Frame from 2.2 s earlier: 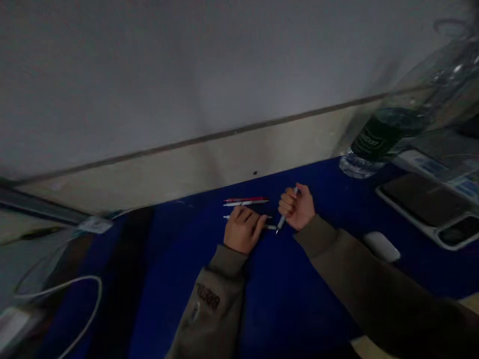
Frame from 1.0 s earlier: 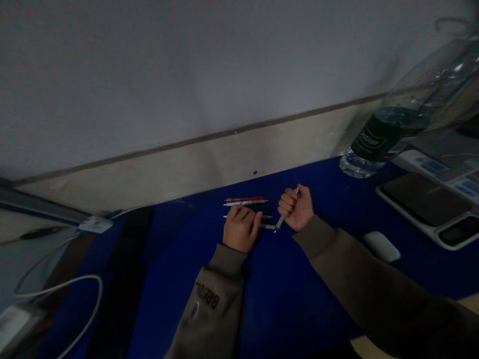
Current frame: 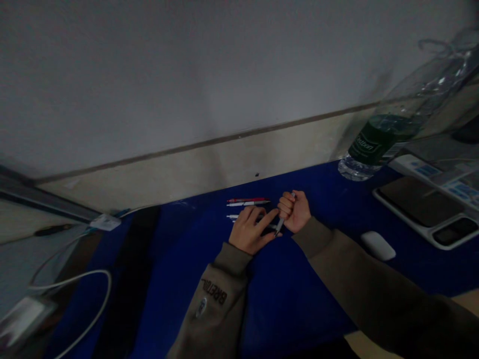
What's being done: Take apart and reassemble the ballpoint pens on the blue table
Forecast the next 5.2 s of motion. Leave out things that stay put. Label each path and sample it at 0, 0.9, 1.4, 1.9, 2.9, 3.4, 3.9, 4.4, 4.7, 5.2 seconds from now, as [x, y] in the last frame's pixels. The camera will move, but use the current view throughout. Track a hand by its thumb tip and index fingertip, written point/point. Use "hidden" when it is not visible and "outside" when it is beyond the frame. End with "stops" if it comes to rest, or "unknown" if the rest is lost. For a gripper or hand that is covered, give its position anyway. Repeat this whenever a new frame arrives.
white click pen with grey grip: [284, 215] [283, 218] [255, 223] [226, 214] [207, 207] [206, 216] stops
white pen with removable cap: [265, 223] [265, 223] [265, 223] [265, 223] [265, 223] [257, 220] [251, 217] [257, 215] stops
left hand: [280, 235]/[278, 211] [277, 229]/[282, 209] [257, 220]/[260, 205] [232, 203]/[239, 214] [211, 205]/[203, 204] [259, 214]/[256, 208] [249, 212]/[244, 221] [254, 213]/[252, 210] [258, 216]/[256, 210] [260, 218]/[259, 211]
right hand: [291, 190]/[295, 202] [291, 188]/[293, 199] [274, 195]/[266, 203] [250, 231]/[249, 227] [256, 217]/[255, 215] [260, 216]/[256, 216] [257, 218]/[253, 221] [261, 210]/[257, 209] [263, 206]/[259, 203] [265, 206]/[260, 203]

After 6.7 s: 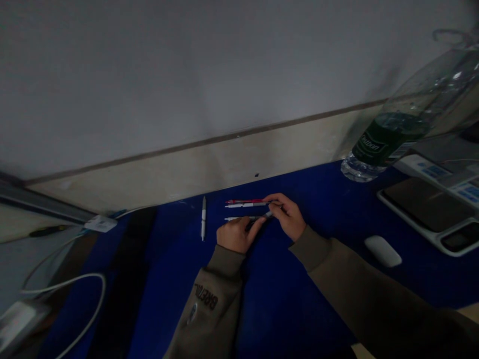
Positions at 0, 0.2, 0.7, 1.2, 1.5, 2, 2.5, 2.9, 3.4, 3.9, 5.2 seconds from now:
translucent pen cap: [271, 212] [275, 205] [279, 200] stops
left hand: [262, 220]/[248, 230] [258, 217]/[247, 229] [257, 217]/[248, 227] [257, 217]/[250, 224] [257, 218]/[250, 224] [257, 218]/[250, 223] [263, 226]/[261, 224] [258, 221]/[257, 222] [255, 218]/[252, 218] stops
right hand: [271, 205]/[265, 202] [277, 198]/[273, 194] [274, 200]/[272, 201] [273, 201]/[275, 205] [273, 202]/[274, 205] [271, 201]/[283, 183] [260, 218]/[254, 218] [264, 209]/[260, 203] [265, 205]/[259, 208] stops

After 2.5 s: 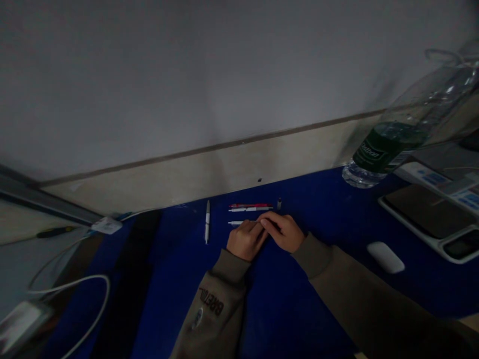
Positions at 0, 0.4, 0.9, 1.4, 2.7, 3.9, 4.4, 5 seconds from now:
left hand: [266, 230]/[264, 228] [261, 225]/[260, 226] [259, 222]/[255, 222] [258, 220]/[252, 224] [260, 222]/[254, 224] [263, 223]/[255, 225] stops
right hand: [264, 222]/[257, 222] [268, 213]/[263, 207] [268, 210]/[263, 212] [269, 210]/[263, 213] [271, 210]/[264, 210] [273, 212]/[266, 208] stops

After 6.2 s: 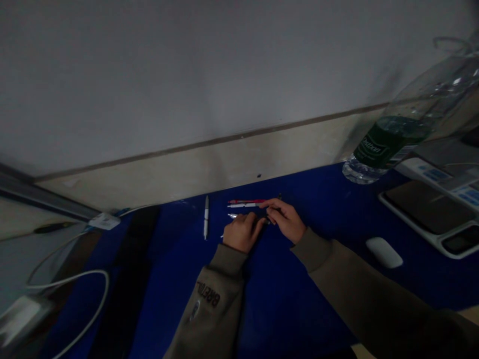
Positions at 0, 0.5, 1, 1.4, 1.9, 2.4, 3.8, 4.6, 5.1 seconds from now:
translucent pen cap: [281, 197] [281, 197] [281, 197] [281, 197] [281, 197] hidden [270, 206] stops
right hand: [269, 210]/[261, 209] [270, 212]/[261, 208] [264, 214]/[254, 211] [261, 221]/[247, 208] [264, 220]/[251, 204] [279, 200]/[268, 197] [270, 202]/[269, 193] [273, 200]/[272, 193] [270, 203]/[268, 196]

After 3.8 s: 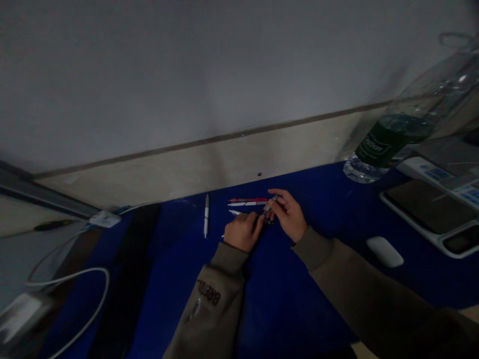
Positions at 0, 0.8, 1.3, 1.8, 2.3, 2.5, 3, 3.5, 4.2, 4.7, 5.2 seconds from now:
left hand: [263, 218]/[256, 222] [263, 219]/[256, 223] [263, 218]/[256, 222] [264, 219]/[258, 221] [264, 219]/[258, 222] [264, 218]/[257, 222] [264, 218]/[257, 222] [263, 218]/[262, 214] [263, 218]/[263, 211] [263, 218]/[262, 213] [263, 219]/[262, 216]
right hand: [271, 201]/[269, 192] [274, 198]/[272, 191] [270, 201]/[268, 195] [269, 203]/[266, 198] [268, 204]/[265, 201] [270, 201]/[268, 199] stops

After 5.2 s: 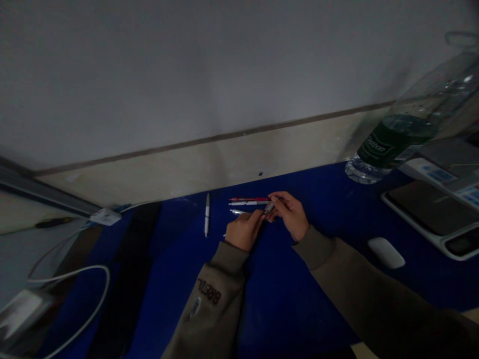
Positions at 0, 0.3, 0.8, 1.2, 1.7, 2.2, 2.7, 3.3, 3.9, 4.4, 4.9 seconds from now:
white pen with removable cap: [249, 222] [249, 223] [250, 222] [249, 222] [250, 222] [250, 222] [250, 222] [249, 222] [247, 216] [238, 206] [238, 206]
translucent pen cap: [269, 206] [270, 207] [271, 205] [272, 205] [269, 207] [265, 213] [265, 225] [264, 232] [263, 239] [265, 234] [259, 236]
left hand: [264, 218]/[262, 215] [264, 218]/[262, 215] [264, 219]/[263, 215] [265, 219]/[265, 214] [264, 218]/[263, 214] [264, 221]/[260, 211] [265, 219]/[260, 210] [263, 218]/[259, 214] [253, 212]/[252, 208] [240, 206]/[241, 200] [238, 206]/[239, 201]
right hand: [274, 198]/[271, 197] [274, 198]/[271, 197] [277, 195]/[273, 196] [276, 195]/[273, 196] [273, 199]/[271, 198] [264, 208]/[264, 208] [265, 208]/[260, 210] [263, 211]/[261, 213] [264, 220]/[266, 221] [259, 237]/[254, 231] [265, 240]/[258, 238]

